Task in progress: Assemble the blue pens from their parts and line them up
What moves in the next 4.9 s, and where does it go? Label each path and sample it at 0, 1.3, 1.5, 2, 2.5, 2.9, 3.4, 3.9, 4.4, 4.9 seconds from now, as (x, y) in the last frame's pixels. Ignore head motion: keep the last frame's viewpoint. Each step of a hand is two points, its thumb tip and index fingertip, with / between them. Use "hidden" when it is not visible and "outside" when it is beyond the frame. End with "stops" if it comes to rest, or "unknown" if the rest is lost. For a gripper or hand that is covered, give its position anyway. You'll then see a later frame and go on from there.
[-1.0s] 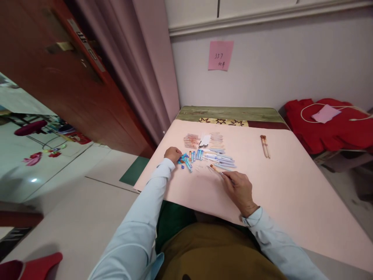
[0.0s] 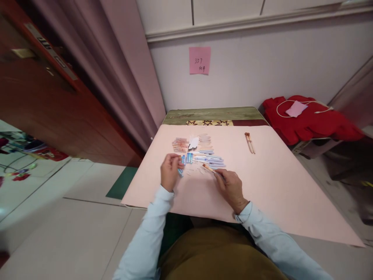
pen with orange grip and brown top: (209, 168) (205, 174) (205, 174) (204, 176) (204, 178) (204, 177) (221, 157) (256, 140) (233, 150) (203, 163)
left hand: (172, 155)/(173, 154) (195, 173)/(194, 168) (196, 173)/(195, 172) (195, 173)/(194, 171) (195, 174)/(194, 172) (196, 176)/(193, 170) (197, 175)/(195, 171) (200, 175)/(201, 174) (202, 176)/(202, 173) (202, 173)/(201, 170)
right hand: (216, 175)/(215, 172) (214, 177)/(212, 175) (215, 177)/(212, 175) (213, 179)/(211, 175) (212, 180)/(212, 178) (212, 179)/(212, 178) (228, 164)/(227, 162) (257, 141)/(259, 145) unknown

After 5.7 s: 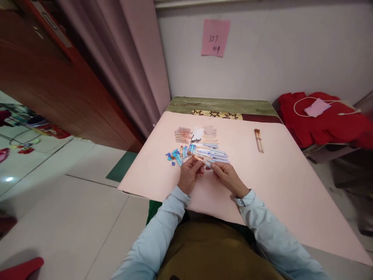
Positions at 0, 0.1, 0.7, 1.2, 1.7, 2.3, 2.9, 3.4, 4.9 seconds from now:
pen with orange grip and brown top: (199, 159) (199, 160) (200, 161) (199, 161) (198, 162) (197, 160) (197, 161) (197, 160) (191, 158)
light blue pen barrel: (210, 165) (210, 166) (212, 172) (209, 170) (207, 170) (207, 167) (209, 167) (209, 165) (226, 161)
right hand: (213, 165)/(209, 174) (212, 166)/(208, 174) (211, 168)/(204, 176) (210, 171)/(206, 178) (207, 174)/(205, 176) (207, 171)/(208, 174) (209, 169)/(209, 171) (212, 166)/(210, 172) (224, 161)/(225, 160)

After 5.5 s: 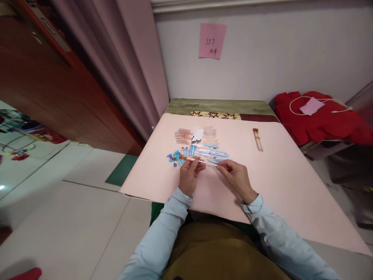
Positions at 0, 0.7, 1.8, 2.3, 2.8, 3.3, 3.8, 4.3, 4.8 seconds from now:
peach pen barrel: hidden hidden (229, 163) (229, 169) (225, 167) (228, 164) (230, 168) (216, 165) (211, 165)
right hand: (217, 166)/(218, 167) (209, 148)/(207, 148) (228, 164)/(225, 160) (228, 171)/(226, 168) (222, 168)/(220, 166) (225, 167)/(223, 165) (226, 168)/(224, 167) (217, 166)/(215, 164) (210, 167)/(211, 166)

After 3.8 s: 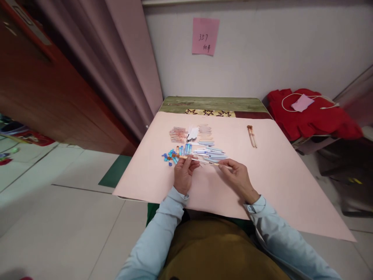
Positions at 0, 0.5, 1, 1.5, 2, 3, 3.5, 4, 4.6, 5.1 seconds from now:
pen with orange grip and brown top: (188, 158) (188, 157) (191, 158) (194, 159) (195, 160) (196, 162) (197, 163) (196, 162) (212, 146) (259, 130)
peach pen barrel: (225, 166) (212, 163) (207, 164) hidden hidden hidden hidden hidden hidden hidden
left hand: (191, 157)/(192, 157) (193, 157)/(193, 157) (194, 159)/(196, 158) (197, 159)/(199, 159) (196, 159)/(198, 159) (198, 161)/(200, 161) (199, 162)/(201, 162) (199, 161)/(201, 162) (199, 163)/(199, 163) (192, 174)/(191, 175)
right hand: (221, 166)/(219, 165) (213, 164)/(210, 162) (206, 166)/(206, 164) (207, 164)/(206, 168) (209, 165)/(208, 173) (206, 168)/(206, 175) (203, 169)/(208, 173) (202, 171)/(204, 169) (218, 159)/(217, 159) (262, 139)/(261, 142)

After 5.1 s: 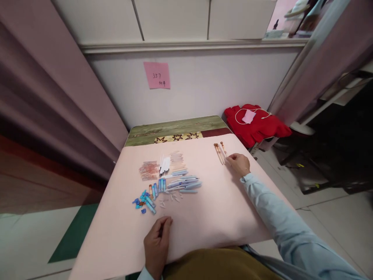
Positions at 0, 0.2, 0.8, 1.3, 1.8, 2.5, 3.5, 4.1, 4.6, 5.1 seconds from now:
left hand: (171, 221)/(171, 220) (170, 221)/(170, 220) (171, 220)/(171, 220) (172, 221)/(173, 221) (172, 223)/(174, 224) (147, 224)/(140, 218) (151, 217)/(140, 210) (138, 211)/(140, 207) (140, 211)/(142, 208) (141, 212)/(142, 208)
right hand: (229, 158)/(229, 160) (227, 157)/(228, 159) (226, 156)/(227, 158) (227, 158)/(227, 159) (218, 163)/(218, 161) (200, 185)/(199, 181) stops

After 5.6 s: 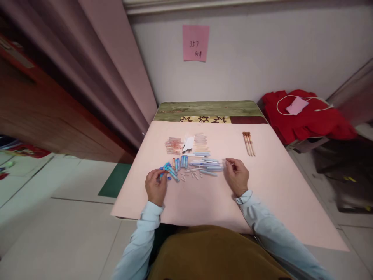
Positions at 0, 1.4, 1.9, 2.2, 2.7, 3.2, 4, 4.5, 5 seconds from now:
orange pen grip section: (174, 163) (174, 163) (174, 163) (174, 163) (174, 163) (175, 172) (180, 192) (183, 192) (183, 194)
left hand: (165, 174)/(165, 171) (162, 173)/(163, 171) (161, 174)/(162, 173) (159, 175)/(161, 174) (168, 164)/(169, 166) (176, 163)/(174, 165) (179, 190)/(179, 190) (182, 192)/(184, 189) (182, 194)/(184, 193)
right hand: (229, 162)/(227, 160) (225, 160)/(224, 161) (224, 156)/(221, 155) (225, 157)/(223, 156) (225, 157)/(223, 157) (226, 156)/(223, 156) (223, 159)/(221, 155) (195, 178)/(193, 178) (189, 176)/(190, 177)

